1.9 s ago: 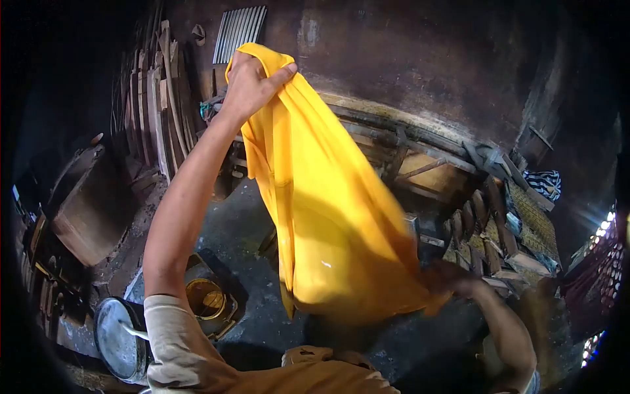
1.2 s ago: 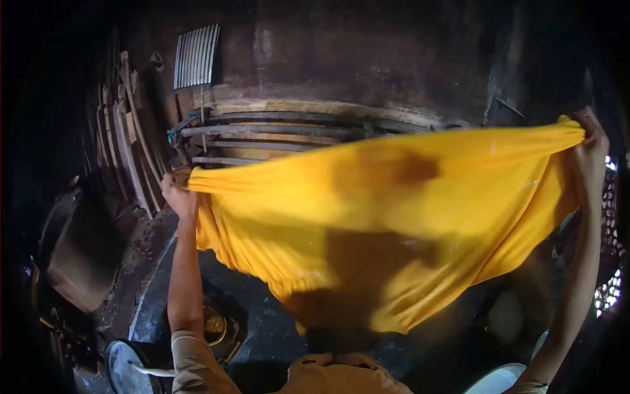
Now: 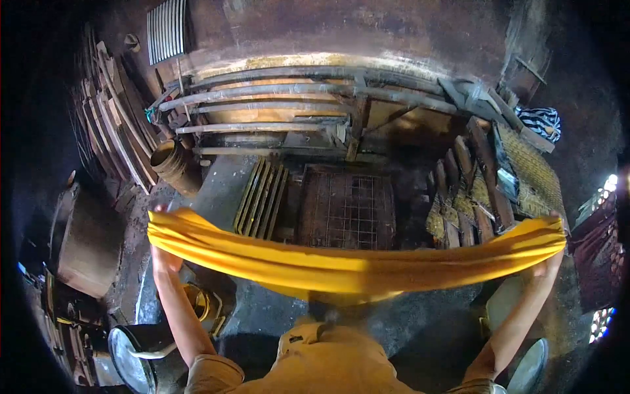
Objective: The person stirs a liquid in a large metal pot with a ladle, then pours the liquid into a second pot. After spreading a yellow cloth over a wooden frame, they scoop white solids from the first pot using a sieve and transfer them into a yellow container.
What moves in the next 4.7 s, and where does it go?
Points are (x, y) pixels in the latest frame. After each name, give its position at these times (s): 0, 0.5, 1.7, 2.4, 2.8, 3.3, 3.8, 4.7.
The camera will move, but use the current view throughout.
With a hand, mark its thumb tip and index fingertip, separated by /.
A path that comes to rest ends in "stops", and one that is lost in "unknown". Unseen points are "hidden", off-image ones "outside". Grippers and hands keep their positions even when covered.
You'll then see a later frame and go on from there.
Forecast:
yellow cloth: (354, 271) (349, 185) (344, 209) (343, 220) (345, 224) (343, 218) (344, 219) (369, 235)
left hand: (158, 211)/(169, 203) (217, 103)/(227, 103) (299, 157)/(292, 155) (286, 244)/(289, 245) (271, 258)/(271, 259) (311, 258)/(309, 255) (314, 254)/(313, 252) (345, 302)/(347, 301)
right hand: (556, 221)/(551, 211) (514, 128)/(511, 123) (406, 169)/(408, 165) (390, 254)/(392, 252) (417, 263)/(415, 264) (371, 263)/(376, 260) (367, 264)/(372, 263) outside

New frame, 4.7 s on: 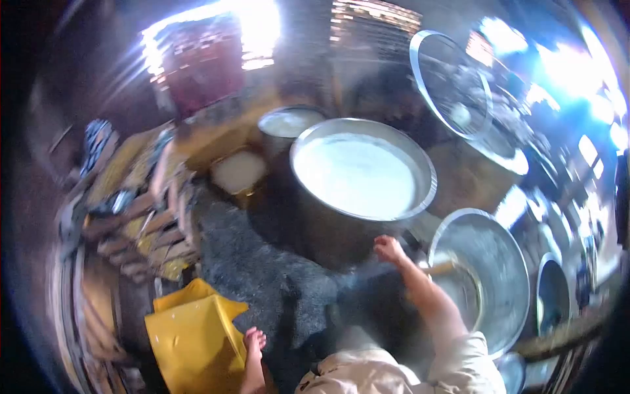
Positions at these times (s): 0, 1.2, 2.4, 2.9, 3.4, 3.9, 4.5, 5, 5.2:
metal ladle with wooden handle: (453, 291) (468, 283) (489, 287) (534, 345) (519, 306) (479, 294) (470, 283) (527, 326) (534, 344)
left hand: (259, 330)/(258, 328) (426, 262)/(422, 264) (438, 263)/(430, 262) (432, 264)/(424, 263) (435, 263)/(426, 263) (436, 262)/(427, 264) (437, 263)/(429, 264) (431, 265)/(421, 264) (431, 265)/(421, 264)
right hand: (376, 245)/(376, 239) (463, 308)/(463, 310) (470, 304)/(469, 305) (513, 348)/(512, 349) (499, 319)/(497, 319) (485, 313)/(487, 313) (453, 297)/(453, 298) (505, 337)/(504, 338) (516, 346)/(515, 347)

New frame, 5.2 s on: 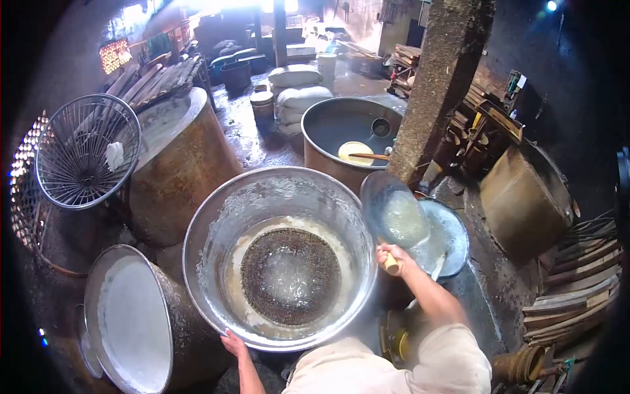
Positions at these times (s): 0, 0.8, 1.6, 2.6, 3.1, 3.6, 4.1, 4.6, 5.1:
metal ladle with wooden handle: (395, 215) (295, 250) (270, 274) (394, 198) (291, 261) (304, 283) (278, 251) (389, 212) (336, 268)
right hand: (380, 244)/(380, 246) (315, 257)/(315, 253) (270, 298)/(272, 298) (370, 234)/(365, 234) (316, 271)/(317, 267) (321, 280)/(323, 282) (278, 283)/(279, 284) (382, 239)/(386, 242) unknown

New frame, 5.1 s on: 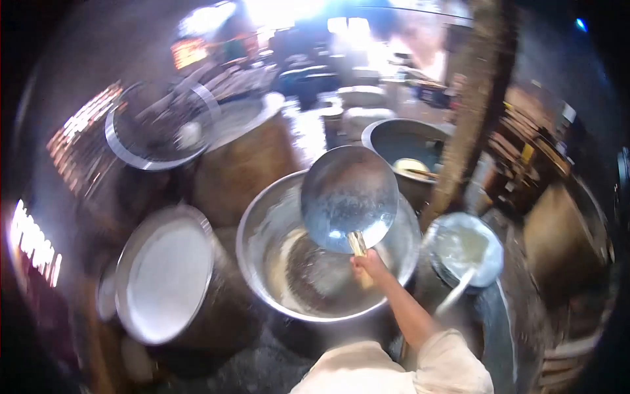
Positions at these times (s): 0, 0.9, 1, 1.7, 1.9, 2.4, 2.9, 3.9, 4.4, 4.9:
metal ladle with wooden handle: (378, 252) (267, 314) (259, 302) (258, 300) (258, 300) (258, 300) (258, 300) (258, 300) (258, 300) (244, 294)
round woven bamboo sieve: (325, 276) (325, 276) (325, 276) (335, 288) (335, 286) (337, 268) (335, 253) (481, 217) (473, 202) (473, 202)

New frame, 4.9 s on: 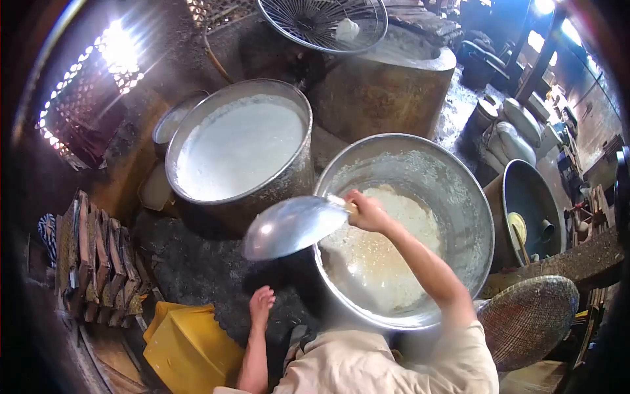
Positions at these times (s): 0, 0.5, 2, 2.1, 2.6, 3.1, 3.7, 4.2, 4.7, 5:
metal ladle with wooden handle: (295, 227) (405, 223) (370, 232) (354, 237) (216, 329) (190, 368) (161, 336) (209, 254) (425, 222) (412, 217)
left hand: (267, 292)/(268, 287) (313, 241)/(308, 245) (274, 292)/(274, 288) (261, 320)/(260, 316) outside outside outside (243, 314)/(245, 310) (310, 234)/(307, 241) (314, 227)/(306, 235)
right hand: (349, 211)/(347, 199) (415, 249)/(420, 247) (416, 253)/(421, 252) (402, 256)/(406, 255) (241, 344)/(240, 342) (208, 377)/(209, 375) (173, 345)/(176, 335) (250, 266)/(257, 258) (419, 248)/(423, 251) (405, 238)/(408, 241)

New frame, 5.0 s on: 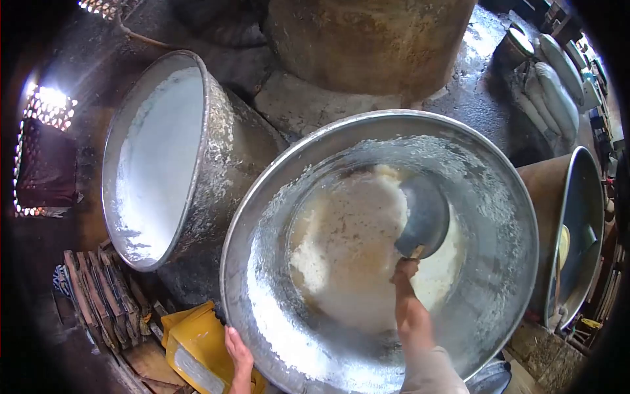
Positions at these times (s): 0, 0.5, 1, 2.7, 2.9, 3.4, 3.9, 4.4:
metal ladle with wooden handle: (421, 219) (353, 225) (297, 308) (182, 366) (158, 365) (214, 340) (424, 261) (378, 309)
left hand: (231, 327)/(232, 320) (226, 328)/(235, 329) (223, 347)/(223, 340) outside outside (213, 363)/(220, 355) (228, 329)/(238, 322) (225, 331)/(232, 323)
right hand: (406, 256)/(411, 258) (356, 271)/(356, 267) (364, 366)/(368, 363) (197, 374)/(196, 368) (169, 367)/(165, 360) (259, 372)/(267, 363) (454, 287)/(458, 281) (417, 316)/(408, 309)

